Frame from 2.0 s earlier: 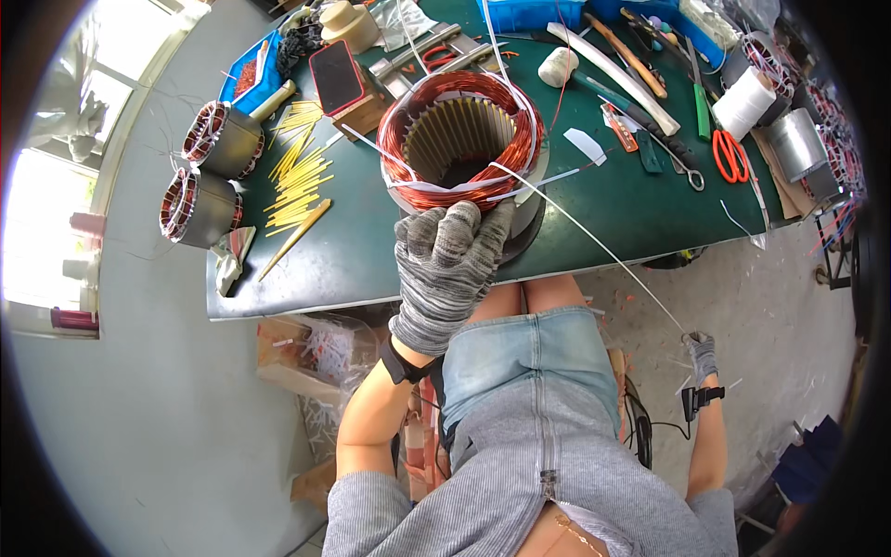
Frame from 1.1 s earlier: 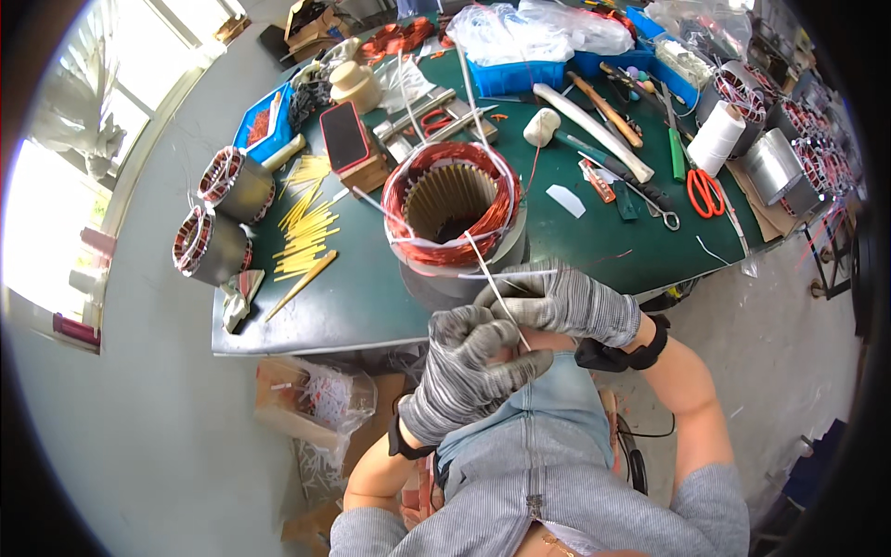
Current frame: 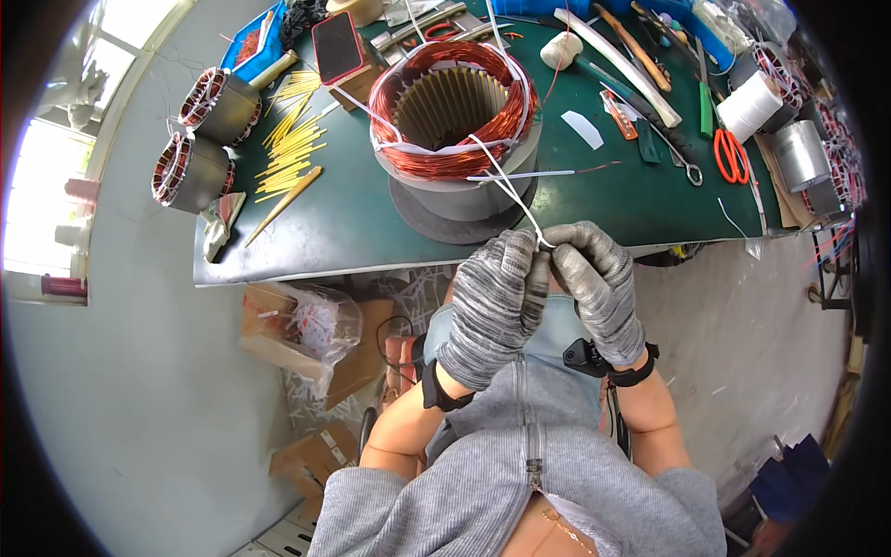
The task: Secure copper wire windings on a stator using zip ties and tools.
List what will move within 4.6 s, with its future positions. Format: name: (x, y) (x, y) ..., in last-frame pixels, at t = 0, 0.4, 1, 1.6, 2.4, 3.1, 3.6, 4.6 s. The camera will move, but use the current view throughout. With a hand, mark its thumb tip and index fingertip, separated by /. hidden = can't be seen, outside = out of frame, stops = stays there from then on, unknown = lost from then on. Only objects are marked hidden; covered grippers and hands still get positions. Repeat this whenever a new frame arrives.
white lacing cord: (529, 220) (533, 262) (510, 231) (510, 231) (510, 231) (510, 231) (510, 231) (506, 242)
left hand: (537, 256)/(539, 237) (488, 189)/(519, 205) (454, 183)/(440, 134) (467, 182)/(477, 151) (465, 174)/(471, 147) (441, 169)/(444, 157) (470, 173)/(473, 163) (524, 55)/(558, 24)
right hand: (558, 254)/(542, 241) (599, 331)/(592, 317) (541, 137)/(527, 131) (529, 151)/(538, 143) (529, 130)/(487, 131) (602, 217)/(602, 196) (506, 133)/(529, 131) (537, 93)/(542, 69)

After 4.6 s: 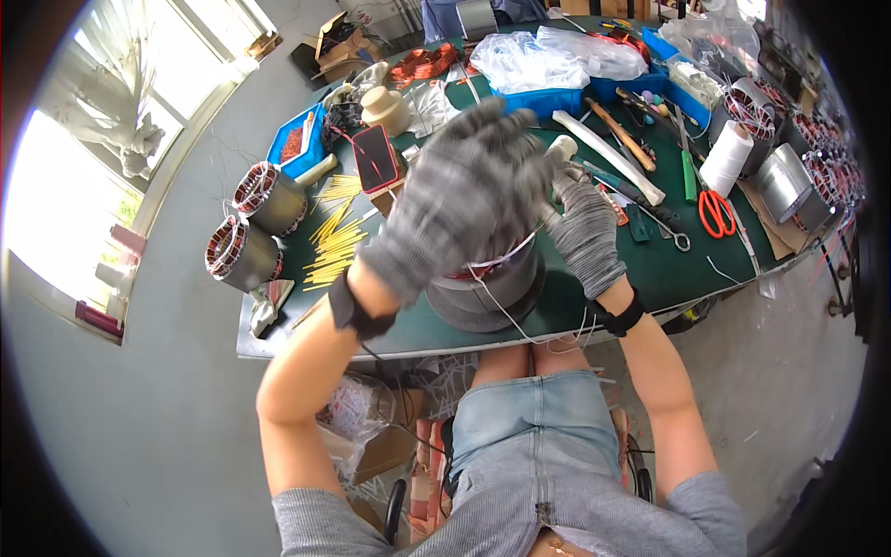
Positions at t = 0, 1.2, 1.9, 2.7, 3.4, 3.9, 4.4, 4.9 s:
white lacing cord: (518, 327) (522, 328) (519, 327) (512, 321) (509, 317) (509, 316) (502, 310) (495, 305)
thin metal lacing needle: hidden hidden hidden hidden hidden (521, 280) (509, 281) (497, 282)
left hand: (516, 183)/(538, 153) (493, 220)/(496, 199) (446, 268)/(447, 255) (449, 276)/(449, 275) (485, 259)/(479, 247) (485, 265)/(481, 244) (478, 267)/(481, 237) (479, 265)/(482, 235)
right hand: (534, 202)/(537, 180) (504, 181)/(485, 169) (512, 219)/(502, 216) (555, 264)/(545, 244) (521, 244)/(511, 207) (537, 295)/(536, 269) (490, 287)/(473, 274) (511, 295)/(508, 275)

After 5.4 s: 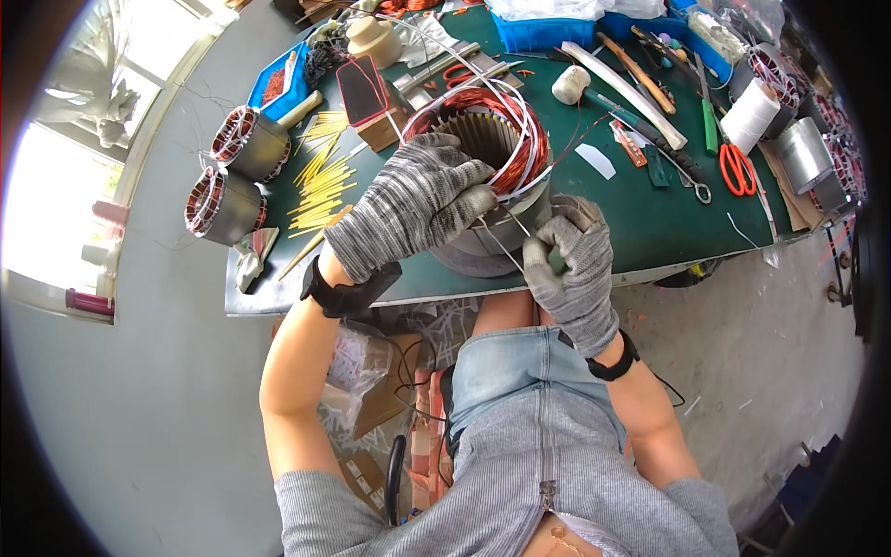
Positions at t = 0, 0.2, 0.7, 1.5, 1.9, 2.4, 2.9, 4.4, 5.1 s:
white lacing cord: (511, 258) (515, 266) (537, 282) (522, 282) (519, 279) (515, 276) (531, 249) (576, 277) (509, 244)
thin metal lacing needle: (521, 226) (523, 243) (553, 179) (545, 161) (541, 226) (481, 151) hidden hidden hidden
left hand: (483, 198)/(483, 170) (483, 195)/(491, 166) (464, 201)/(492, 166) (483, 206)/(495, 172) (478, 199)/(494, 165) (489, 201)/(460, 121) (480, 196)/(496, 169) (494, 214)/(500, 185) (499, 197)/(494, 187)
right hand: (534, 244)/(542, 239) (552, 272)/(558, 275) (570, 181)/(556, 187) (568, 169)/(556, 179) (562, 245)/(569, 245) (536, 161)/(531, 103) (563, 247)/(554, 226) (669, 346)/(679, 336) (570, 202)/(535, 221)

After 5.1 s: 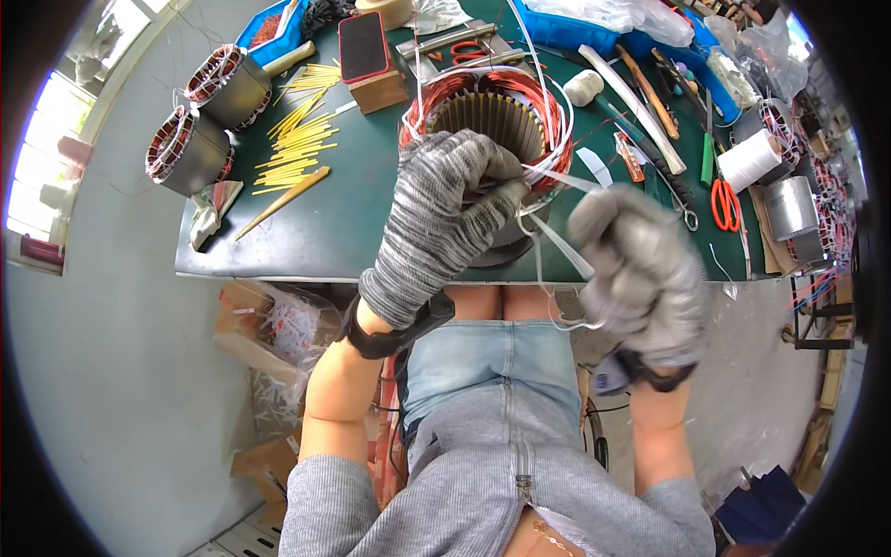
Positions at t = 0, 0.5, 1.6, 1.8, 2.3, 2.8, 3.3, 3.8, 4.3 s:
white lacing cord: (557, 244) (517, 221) (509, 181) (508, 179) (519, 180) (541, 221) (547, 226) (518, 239) (518, 241)
left hand: (514, 185)/(512, 173) (520, 187)/(507, 172) (448, 193)/(456, 170) (445, 193)/(450, 171) (402, 193)/(409, 183) (473, 195)/(471, 148) (511, 193)/(500, 178) (437, 149)/(459, 112) (468, 228)/(456, 195)
right hand: (613, 210)/(568, 221) (590, 194)/(566, 200) (483, 195)/(491, 172) (488, 197)/(490, 173) (503, 194)/(501, 178) (534, 242)/(515, 233) (588, 242)/(546, 262) (529, 237)/(504, 239) (531, 239)/(510, 238)

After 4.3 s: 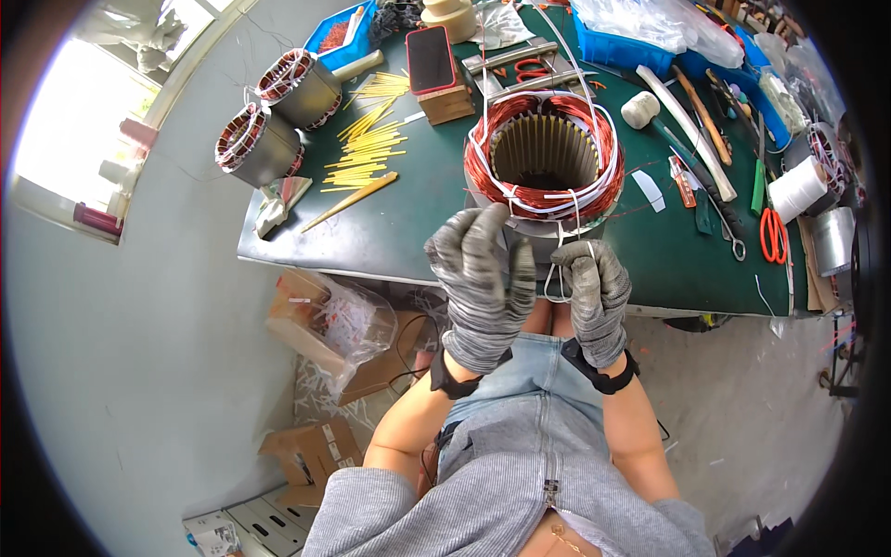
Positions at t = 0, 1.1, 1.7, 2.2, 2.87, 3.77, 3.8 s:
left hand: (518, 242)/(508, 210) (533, 232)/(538, 197) (540, 227)/(543, 203) (610, 175)/(624, 143) (483, 205)/(498, 199) (534, 208)/(544, 168) (520, 197)/(529, 160)
right hand: (576, 257)/(558, 254) (579, 283)/(555, 280) (590, 281)/(560, 286) (555, 260)/(550, 260) (580, 258)/(560, 258) (563, 268)/(547, 271) (565, 268)/(548, 270)

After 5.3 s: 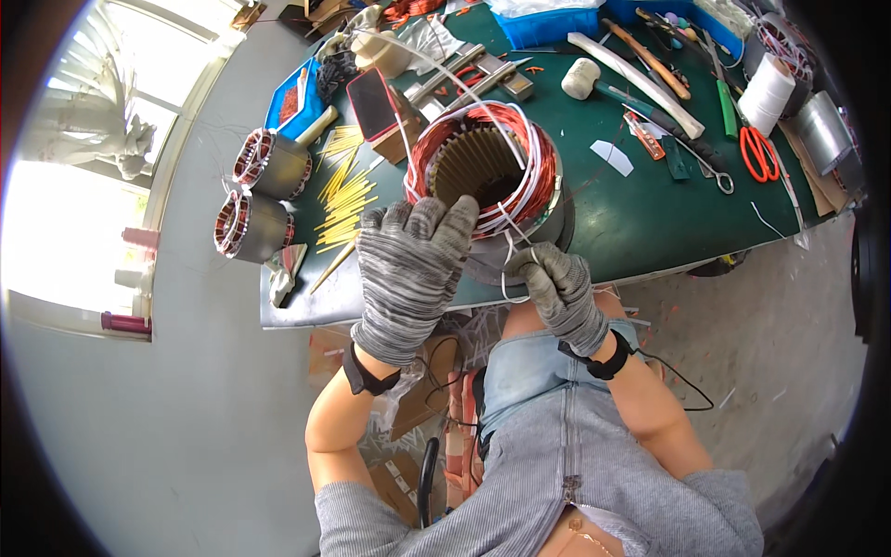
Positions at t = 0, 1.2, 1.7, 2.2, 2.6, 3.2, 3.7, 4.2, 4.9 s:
white lacing cord: (515, 251) (519, 256) (515, 255) (511, 255) (513, 256) (582, 244) (636, 283) (593, 257) (575, 265)
left hand: (454, 238)/(465, 196) (501, 227)/(493, 202) (542, 226)/(553, 179) (393, 223)/(389, 204) (504, 210)/(506, 176) (509, 225)/(498, 196) (506, 224)/(496, 197) (520, 226)/(506, 197) (511, 227)/(499, 191)
right hand: (521, 268)/(510, 265) (533, 264)/(520, 270) (518, 278)/(514, 258) (522, 274)/(510, 272) (523, 279)/(514, 274) (626, 260)/(596, 253) (724, 324)/(722, 337) (510, 132)/(513, 121) (610, 252)/(589, 213)

